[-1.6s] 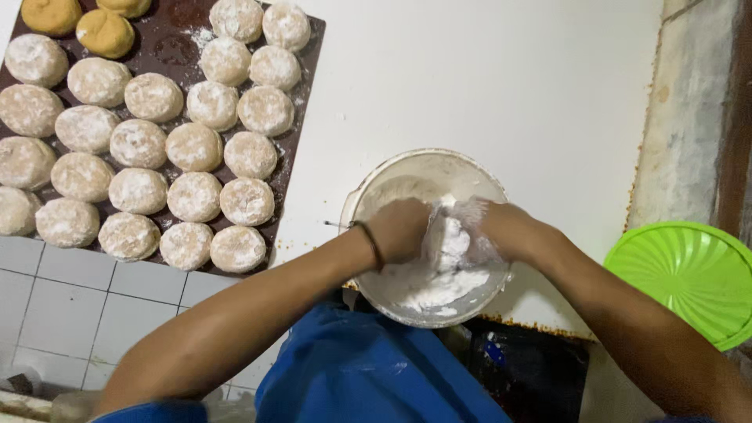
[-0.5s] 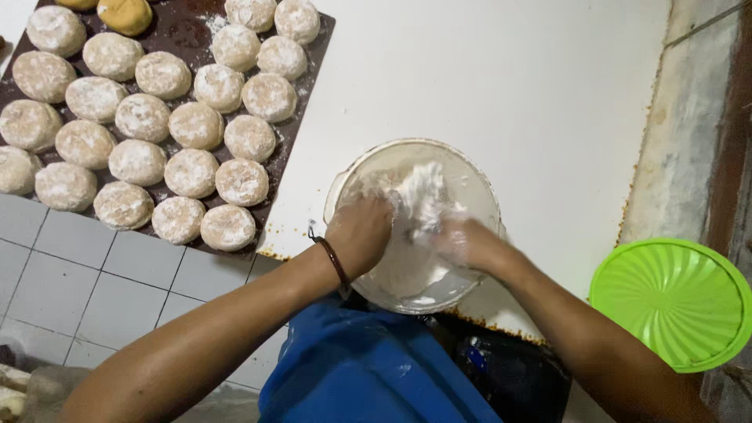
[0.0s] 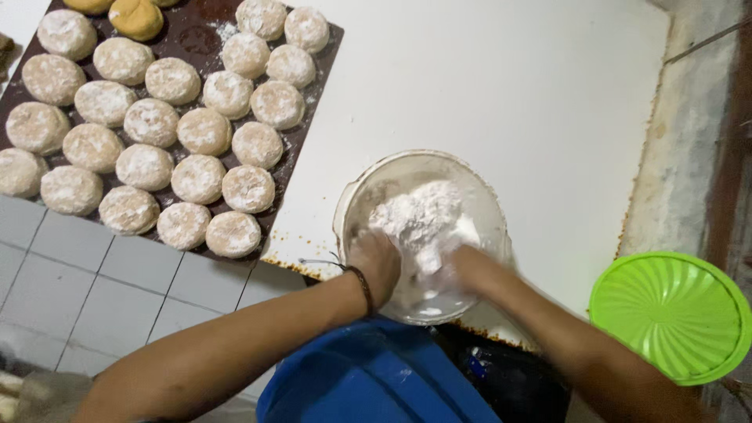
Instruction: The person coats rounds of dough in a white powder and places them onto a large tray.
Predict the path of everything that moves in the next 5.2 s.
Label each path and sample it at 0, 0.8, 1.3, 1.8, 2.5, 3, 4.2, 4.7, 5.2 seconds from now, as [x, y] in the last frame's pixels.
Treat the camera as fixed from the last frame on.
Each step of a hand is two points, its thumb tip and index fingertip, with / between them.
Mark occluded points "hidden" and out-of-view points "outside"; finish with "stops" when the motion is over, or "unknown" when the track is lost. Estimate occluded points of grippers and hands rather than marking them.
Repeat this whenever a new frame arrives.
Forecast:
dough round: [397, 216] hidden hidden hidden [398, 206] [401, 239] [151, 40] stops
dough round: [437, 202] [454, 215] [446, 202] [439, 189] [438, 221] [505, 242] hidden [171, 10] [171, 10]
dough round: [135, 18] [135, 18] [135, 18] [135, 18] [135, 18] [135, 18] [109, 6] [189, 57] [377, 282]
dough round: outside outside outside outside outside outside outside [292, 38] [416, 258]
left hand: [393, 267]/[382, 254] [413, 206]/[408, 211] [398, 220]/[395, 219] [400, 243]/[390, 240] [406, 214]/[397, 208] [389, 230]/[385, 193] [134, 18]/[97, 12] [242, 88]/[234, 44] [389, 228]/[389, 217]
right hand: [424, 270]/[433, 242] [447, 239]/[471, 194] [456, 233]/[443, 183] [436, 204]/[443, 173] [450, 223]/[423, 198] [532, 227]/[522, 207] outside [327, 69]/[358, 22] [415, 231]/[416, 223]

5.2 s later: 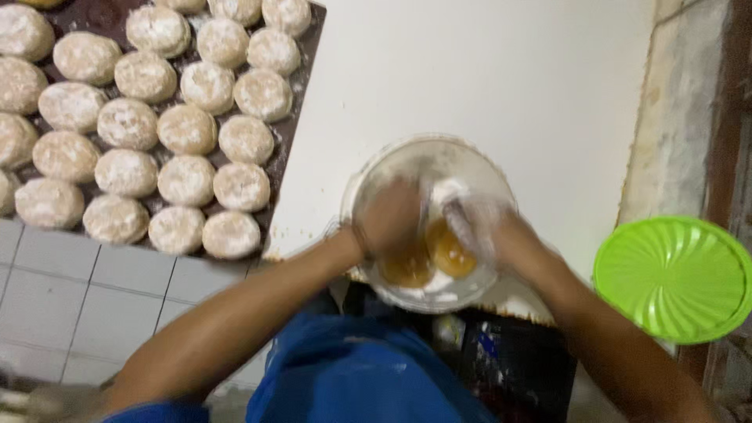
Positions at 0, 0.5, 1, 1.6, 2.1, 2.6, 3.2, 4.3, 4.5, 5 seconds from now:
dough round: [405, 263] [405, 263] [405, 263] hidden hidden hidden hidden [399, 203] [392, 203] [373, 204]
dough round: [451, 247] [470, 272] [470, 272] [440, 184] hidden hidden [431, 191] [431, 191] [431, 191] [447, 190]
left hand: [412, 217]/[411, 207] [430, 215]/[431, 218] [413, 230]/[420, 227] [409, 236]/[406, 227] [391, 214]/[396, 200] [399, 194]/[394, 196] [388, 199]/[381, 201] [398, 196]/[387, 196] [392, 204]/[382, 202] [431, 195]/[429, 186]
right hand: [443, 220]/[442, 211] [449, 209]/[440, 209] [431, 216]/[433, 208] [450, 256]/[446, 198] [419, 266]/[413, 250] [399, 261]/[412, 225] [408, 278]/[413, 259] [404, 268]/[421, 225] [429, 247]/[442, 223] [455, 246]/[466, 227]

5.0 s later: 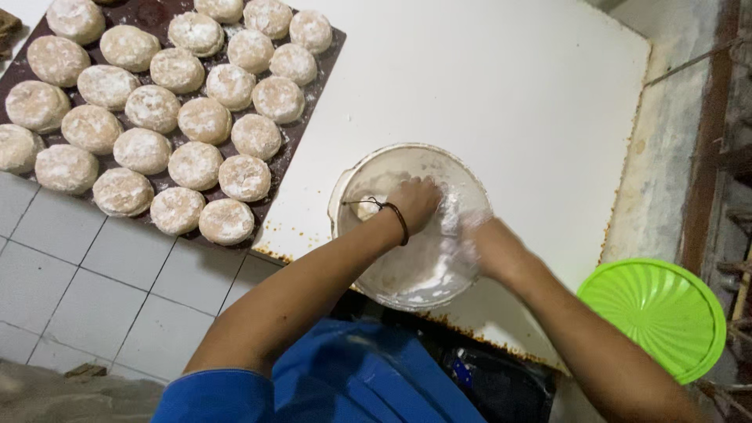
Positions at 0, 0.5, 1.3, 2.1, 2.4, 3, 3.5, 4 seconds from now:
dough round: [371, 210] [386, 209] [425, 207] outside outside stops
dough round: [439, 203] [455, 202] [479, 207] outside outside outside stops
dough round: outside outside outside outside outside outside [246, 4] [379, 223]
dough round: outside outside outside outside outside outside [386, 1] [415, 210]
left hand: [425, 207]/[425, 200] [417, 212]/[410, 208] [434, 233]/[443, 196] [173, 6]/outside [159, 21]/outside outside [247, 8]/outside [401, 186]/[402, 181]
right hand: [442, 253]/[454, 239] [444, 206]/[450, 188] [482, 211]/[496, 166] outside outside outside [391, 18]/outside [425, 209]/[438, 194]

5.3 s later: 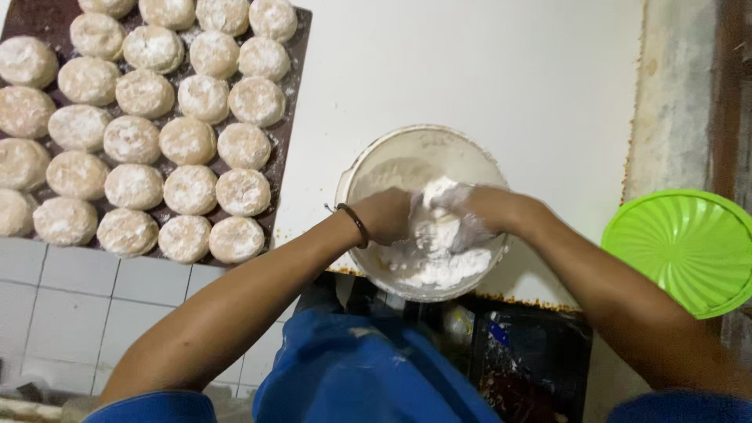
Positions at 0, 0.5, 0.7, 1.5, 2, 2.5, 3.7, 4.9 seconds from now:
dough round: hidden [390, 186] hidden hidden hidden [399, 243] hidden hidden
dough round: hidden [433, 188] [433, 188] [433, 188] [433, 188] [433, 188] [446, 228] [450, 251]
left hand: [401, 227]/[408, 215] [392, 261]/[388, 248] [398, 213]/[395, 194] [412, 190]/[401, 193] [408, 214]/[409, 205] [384, 230]/[378, 225] [399, 212]/[394, 179] [391, 199]/[395, 199]
right hand: [459, 256]/[437, 205] [421, 253]/[435, 222] [412, 248]/[433, 230] [431, 259]/[445, 220] [444, 211]/[448, 192] [387, 171]/[389, 160] [392, 273]/[402, 255] [450, 273]/[447, 235]

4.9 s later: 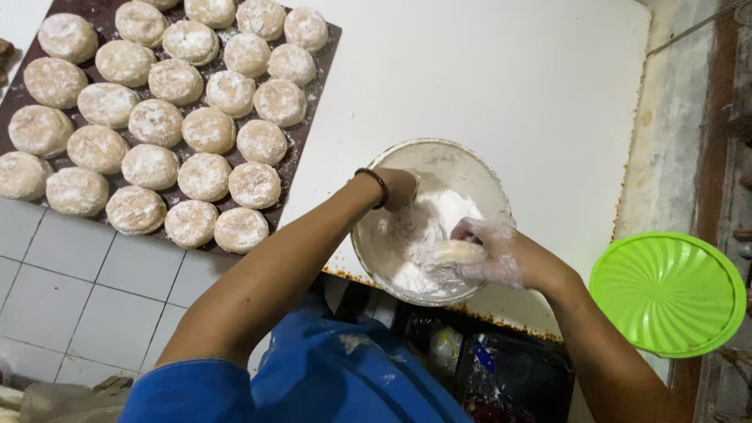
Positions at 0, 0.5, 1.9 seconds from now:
dough round: hidden [415, 247] [45, 15]
dough round: [456, 254] [501, 219] outside
left hand: [397, 204]/[400, 204] [422, 229]/[424, 223] outside
right hand: [455, 274]/[453, 239] [505, 218]/[518, 191] [133, 29]/[145, 3]

